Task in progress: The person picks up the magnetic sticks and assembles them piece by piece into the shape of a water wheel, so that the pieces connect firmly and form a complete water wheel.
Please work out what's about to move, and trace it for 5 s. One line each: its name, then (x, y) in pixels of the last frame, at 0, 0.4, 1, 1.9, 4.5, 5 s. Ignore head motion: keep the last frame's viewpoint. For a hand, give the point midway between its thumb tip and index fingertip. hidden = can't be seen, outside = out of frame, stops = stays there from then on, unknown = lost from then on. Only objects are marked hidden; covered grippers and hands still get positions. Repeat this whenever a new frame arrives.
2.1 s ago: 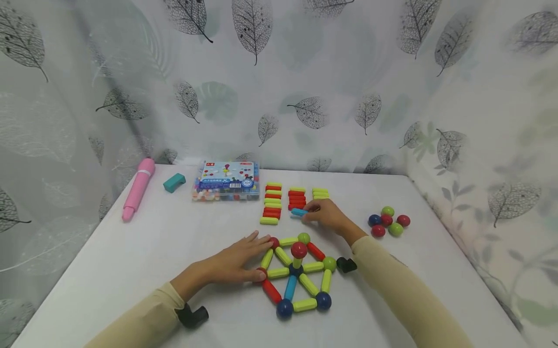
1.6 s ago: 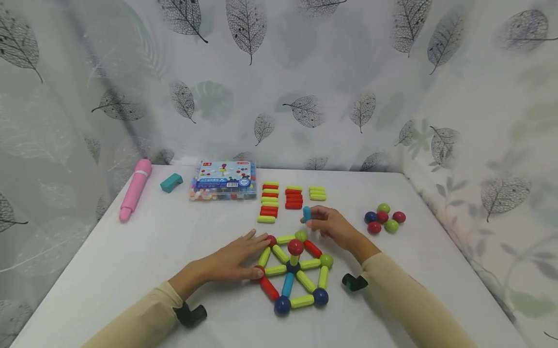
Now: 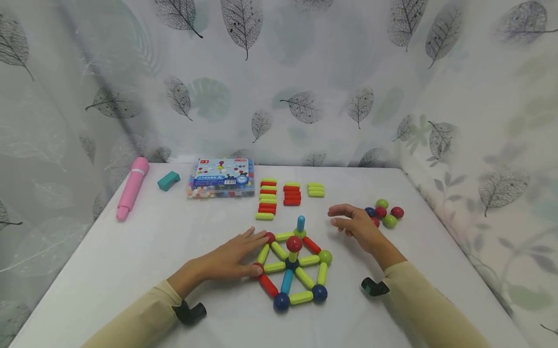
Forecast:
yellow-green magnetic stick: (316, 194) (316, 194) (315, 194) (311, 214) (298, 226) (298, 226)
red magnetic ball: (398, 213) (398, 213) (398, 213) (398, 213) hidden (300, 209)
left hand: (269, 256) (270, 255) (268, 255) (266, 274) (263, 271) (263, 271)
right hand: (334, 215) (349, 212) (320, 194) (313, 216) unknown

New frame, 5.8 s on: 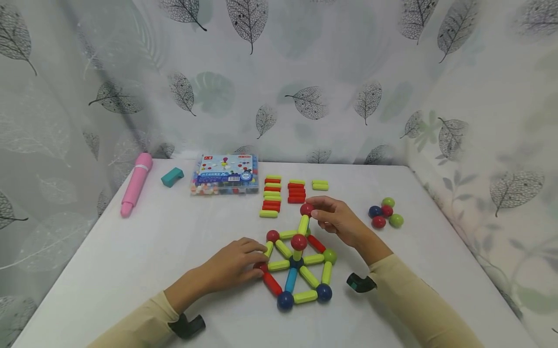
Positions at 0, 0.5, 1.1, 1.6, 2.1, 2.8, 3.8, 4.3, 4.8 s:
yellow-green magnetic stick: (269, 214) (269, 214) (269, 214) (269, 214) (269, 213) (269, 216) (274, 227) stops
red magnetic stick: (271, 208) (271, 208) (271, 208) (271, 208) (271, 208) (271, 208) (271, 208) (268, 209) (283, 226)
left hand: (268, 270) (268, 271) (268, 271) (267, 269) (270, 216) (267, 218) (268, 210) (265, 210) (282, 223)
right hand: (310, 207) (328, 189) (328, 187) (319, 221) (323, 240) (322, 259) (321, 269) unknown

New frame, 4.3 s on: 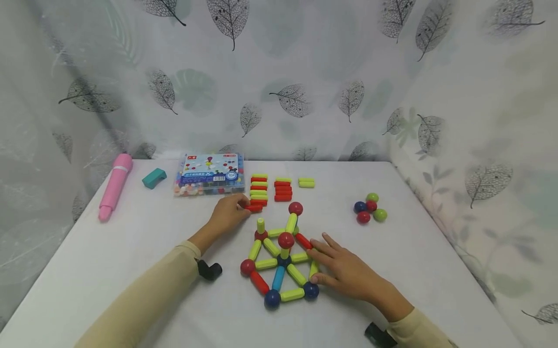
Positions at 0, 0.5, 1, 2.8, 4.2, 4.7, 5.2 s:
red magnetic stick: (254, 208) (269, 225) (280, 218) stops
green magnetic ball: (380, 215) (380, 215) (380, 215) (373, 199) (288, 205) stops
left hand: (252, 209) (268, 222) (262, 220) (252, 250) unknown

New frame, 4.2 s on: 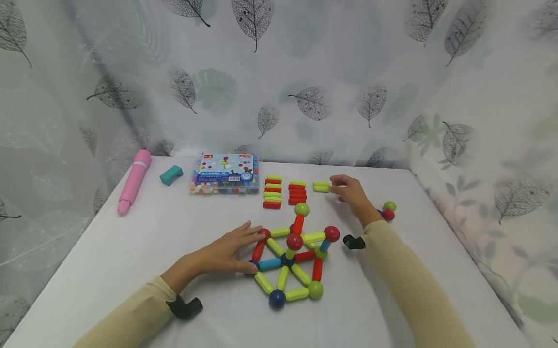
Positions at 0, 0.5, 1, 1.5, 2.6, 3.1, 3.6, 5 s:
yellow-green magnetic stick: (321, 189) (320, 191) (321, 194) (317, 217) stops
red magnetic stick: (272, 205) (272, 205) (272, 205) (272, 205) (272, 205) (272, 205) (270, 207) (264, 227)
right hand: (332, 183) (327, 193) (326, 194) (325, 217) (329, 241) (327, 252) (339, 231) (324, 249)

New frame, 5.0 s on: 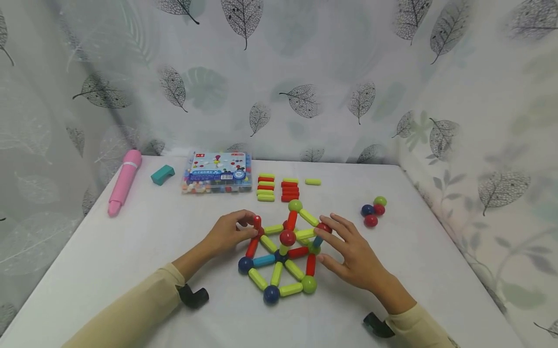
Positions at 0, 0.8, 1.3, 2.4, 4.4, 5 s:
yellow-green magnetic stick: (266, 198) (266, 198) (263, 200) (282, 214) stops
red magnetic ball: (371, 220) (371, 220) (371, 220) (371, 220) (370, 222) (331, 202)
left hand: (260, 227) (264, 199) (260, 202) (265, 219) (252, 236) (252, 254)
right hand: (317, 244) (318, 244) (317, 245) (317, 245) (374, 219) (334, 200)

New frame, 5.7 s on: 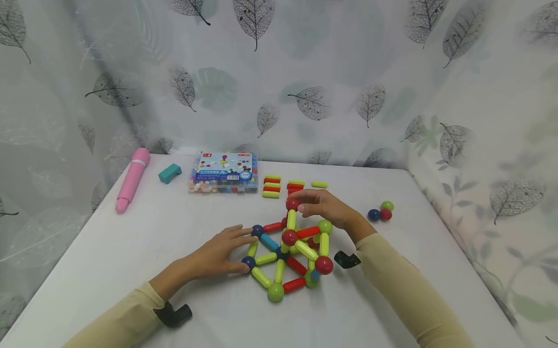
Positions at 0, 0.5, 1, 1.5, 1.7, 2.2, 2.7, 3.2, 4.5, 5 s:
yellow-green magnetic stick: (319, 185) (319, 185) (318, 184) (314, 200) (308, 211) stops
yellow-green magnetic stick: (270, 194) (270, 194) (270, 194) (270, 194) (270, 194) (270, 194) (270, 194) (270, 194) (264, 204) (255, 219)
right hand: (296, 204) (327, 183) (323, 185) (319, 202) (316, 212) (315, 215) (328, 220) (322, 245) (331, 235) (323, 246)

